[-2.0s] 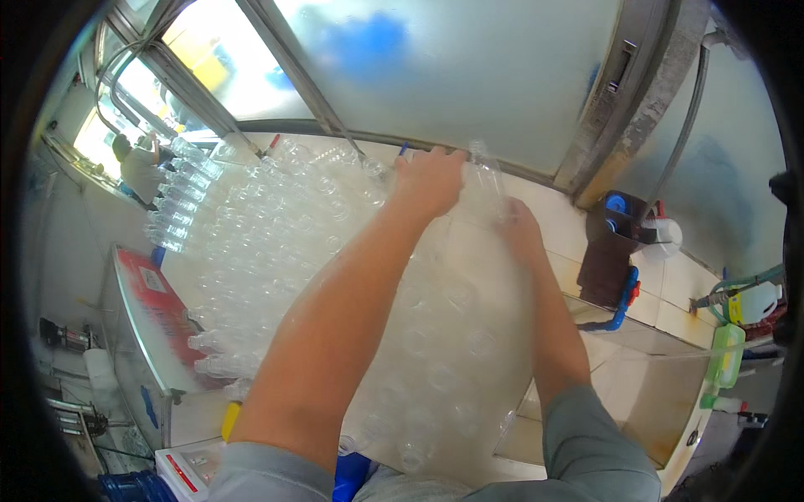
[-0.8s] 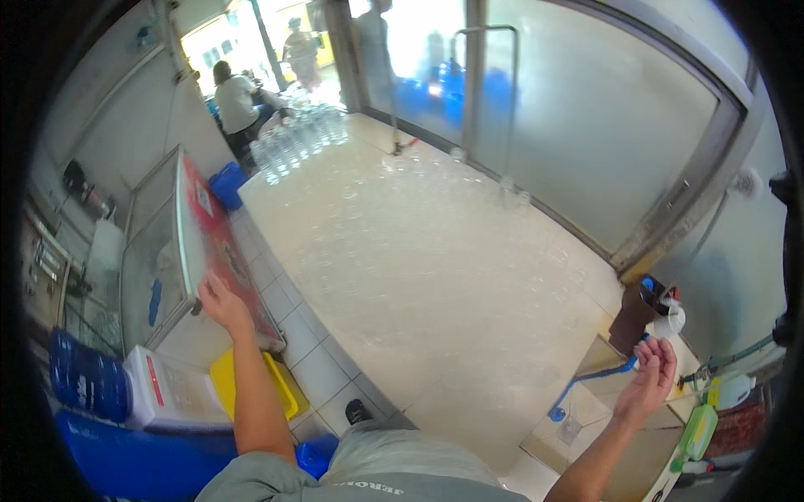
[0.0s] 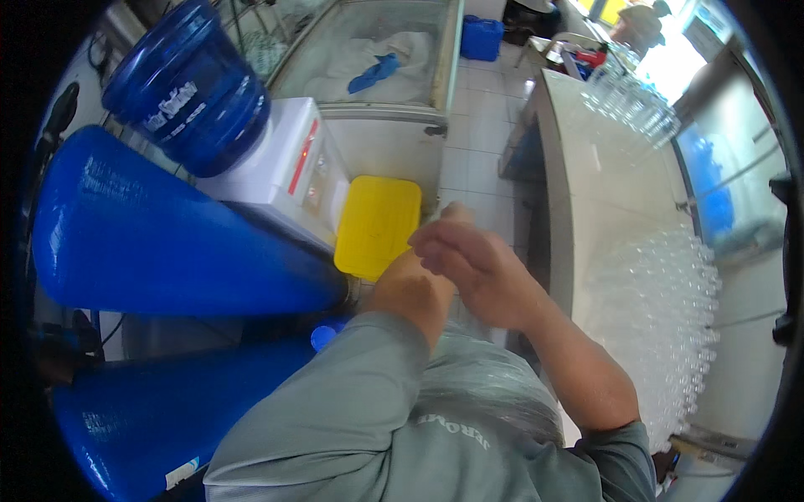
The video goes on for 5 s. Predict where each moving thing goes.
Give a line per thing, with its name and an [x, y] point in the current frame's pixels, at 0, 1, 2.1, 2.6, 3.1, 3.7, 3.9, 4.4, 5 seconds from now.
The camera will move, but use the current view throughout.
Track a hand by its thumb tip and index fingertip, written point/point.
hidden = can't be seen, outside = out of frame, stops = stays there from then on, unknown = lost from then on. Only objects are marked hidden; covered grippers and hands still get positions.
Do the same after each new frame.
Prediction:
yellow plastic lid: [378, 226] [380, 235] [382, 227] [337, 228] [346, 233] [383, 242] [385, 236] [376, 259] [356, 308]
yellow plastic bin: hidden hidden hidden [384, 232] [384, 232] [384, 232] [357, 193] hidden hidden
blue plastic dipper: hidden hidden hidden [386, 251] [384, 234] [462, 228] [484, 229] [463, 250] [437, 236]
left hand: [469, 213]/[461, 216] [371, 281]/[371, 293] [361, 285]/[366, 291] [327, 291]/[344, 287] [323, 294]/[336, 292] [359, 291]/[360, 293] [366, 284]/[366, 288] [342, 321]/[350, 321] [318, 376]/[332, 384]
right hand: [429, 246]/[417, 244] [431, 229]/[432, 234] [422, 235]/[425, 230] [381, 272]/[391, 271] [400, 256]/[404, 250] [460, 255]/[465, 247] [476, 258]/[482, 254] [453, 267]/[454, 269] [418, 253]/[418, 254]

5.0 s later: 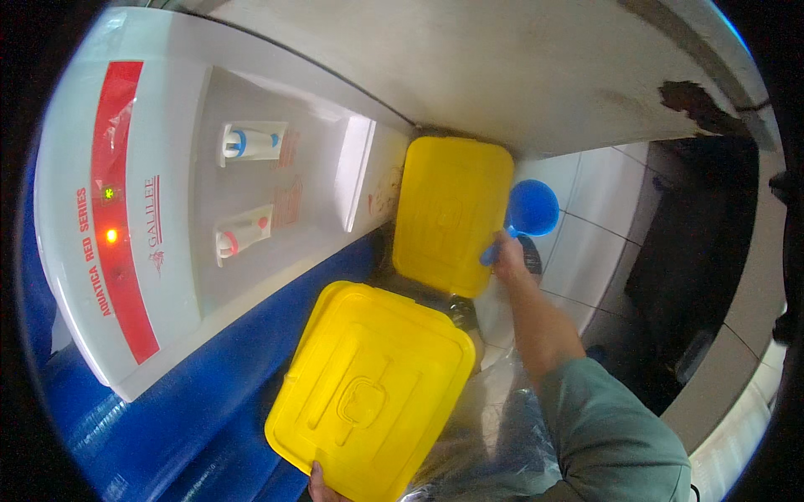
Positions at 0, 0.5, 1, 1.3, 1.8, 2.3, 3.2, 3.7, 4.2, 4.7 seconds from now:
yellow plastic lid: [368, 395] [422, 340] [448, 221] [453, 207] [428, 192] hidden hidden hidden hidden hidden
yellow plastic lid: [452, 216] [584, 273] [605, 276] [589, 278] [501, 283] [440, 225] hidden outside stops
blue plastic dipper: [531, 210] [655, 274] [683, 302] [668, 297] [619, 279] [565, 226] [536, 300] [568, 290] [582, 305] [559, 258]
clear plastic bag of white caps: hidden hidden hidden hidden hidden hidden [443, 246] [443, 246] [448, 206] [423, 239]
left hand: [314, 461]/[336, 451] [370, 390]/[376, 374] [418, 263]/[428, 269] [417, 258]/[430, 268] [417, 316]/[414, 312] [367, 299]/[359, 292] unknown
right hand: [496, 232]/[495, 231] [603, 287]/[606, 287] [646, 309]/[647, 299] [633, 308]/[633, 298] [563, 319]/[564, 302] [534, 277]/[533, 269] [548, 336]/[554, 338] [573, 344]/[575, 342] [580, 359]/[585, 353] [564, 330]/[569, 318]

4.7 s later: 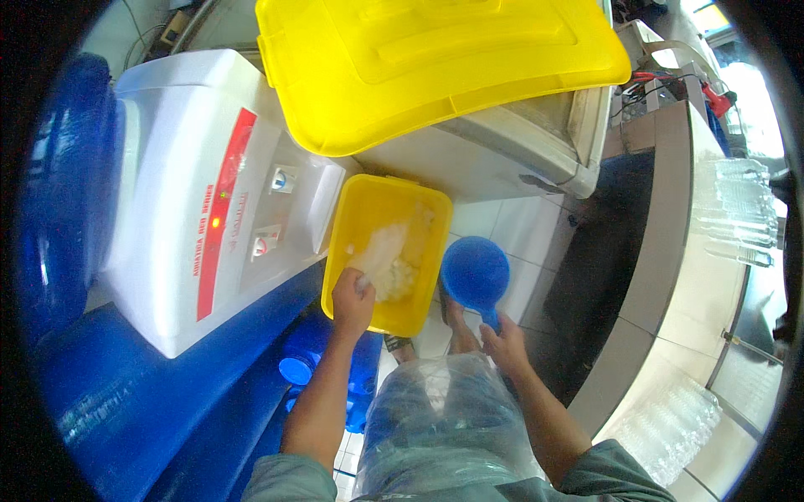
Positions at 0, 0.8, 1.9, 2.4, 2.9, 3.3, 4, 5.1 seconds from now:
blue plastic dipper: [475, 274] outside outside stops
clear plastic bag of white caps: [378, 257] [395, 400] hidden hidden hidden outside outside hidden
left hand: [366, 287]/[361, 279] [262, 318]/[247, 295] unknown
right hand: [483, 326]/[486, 319] [562, 15]/[551, 28] unknown

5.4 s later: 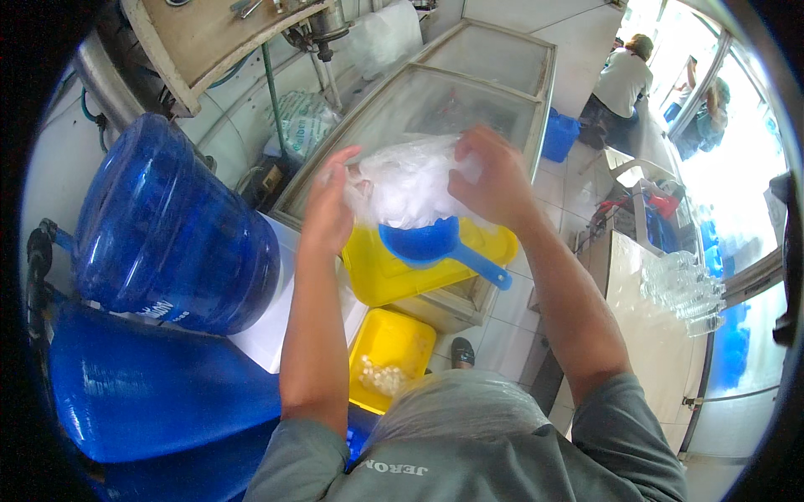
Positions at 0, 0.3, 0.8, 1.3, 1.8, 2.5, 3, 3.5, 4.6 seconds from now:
clear plastic bag of white caps: [408, 184] [405, 162] [412, 196] [413, 213] [414, 205] [415, 215] [410, 205] [416, 218] [408, 198]
left hand: [343, 160]/[362, 152] [336, 154]/[381, 158] [369, 182]/[376, 177] [386, 182]/[392, 182] [384, 195]/[381, 173] [388, 183]/[399, 176] [383, 168]/[380, 156] [391, 174]/[399, 169] [394, 146]/[394, 140]
right hand: [455, 175]/[462, 158] [458, 159]/[469, 143] [447, 200]/[453, 167] [445, 172]/[440, 175] [435, 150]/[434, 155] [427, 173]/[429, 160] [428, 160]/[426, 153] [446, 174]/[450, 178] [422, 151]/[421, 151]

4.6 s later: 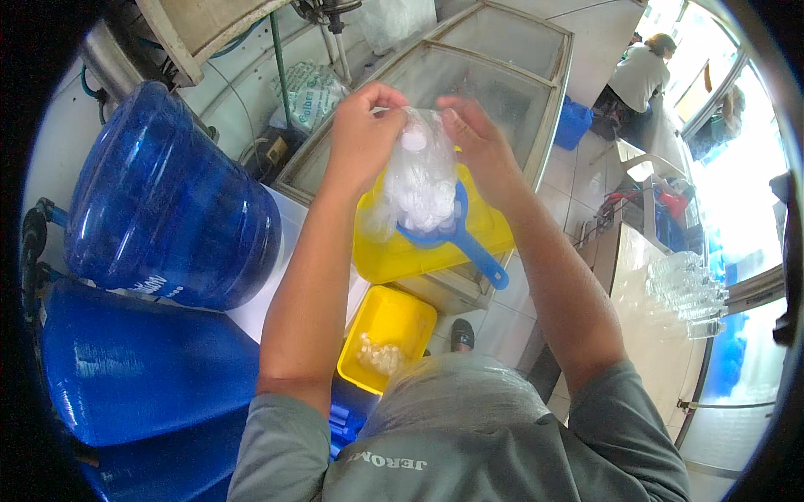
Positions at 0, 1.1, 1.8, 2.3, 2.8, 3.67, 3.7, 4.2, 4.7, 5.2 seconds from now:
clear plastic bag of white caps: [418, 172] [417, 177] [418, 163] [424, 174] [418, 164] [426, 148] [425, 147] [434, 134] [421, 127] [416, 118]
left hand: [407, 117]/[407, 111] [399, 144]/[400, 132] [417, 146]/[416, 130] [419, 186]/[414, 158] [411, 164]/[408, 158] [422, 154]/[415, 132] [424, 154]/[416, 131] [438, 144]/[427, 115] [425, 120]/[410, 105] [397, 151]/[389, 127]
right hand: [436, 124]/[435, 124] [431, 134]/[438, 122] [430, 167]/[438, 133] [449, 160]/[446, 154] [447, 150]/[447, 144] [448, 156]/[455, 139] [447, 156]/[453, 140] [454, 139]/[459, 125] [441, 139]/[447, 124] [441, 126]/[429, 101]

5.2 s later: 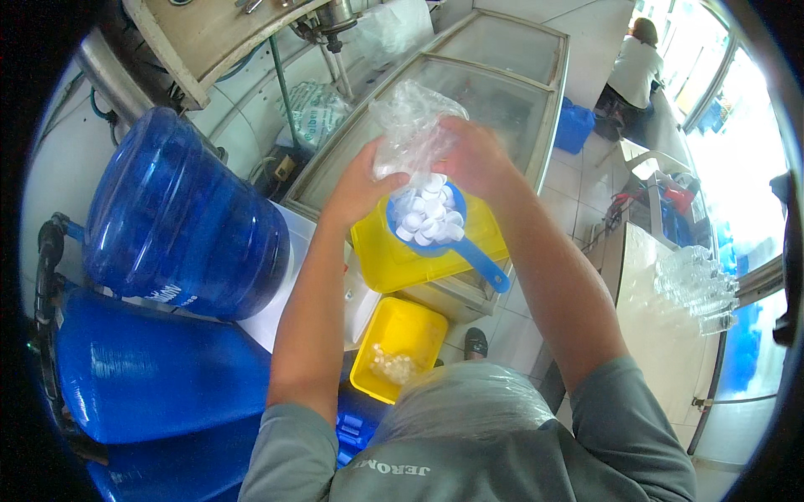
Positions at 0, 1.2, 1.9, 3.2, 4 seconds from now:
clear plastic bag of white caps: [411, 132] [423, 161] [423, 170] [391, 372] [376, 367]
left hand: [396, 165]/[387, 142] [399, 164]/[400, 144] [397, 144]/[398, 131] [367, 349]/[375, 349] [357, 340]/[364, 341]
right hand: [433, 138]/[422, 114] [432, 141]/[430, 138] [442, 133]/[437, 132] [487, 261]/[487, 245] [398, 262]/[397, 248]

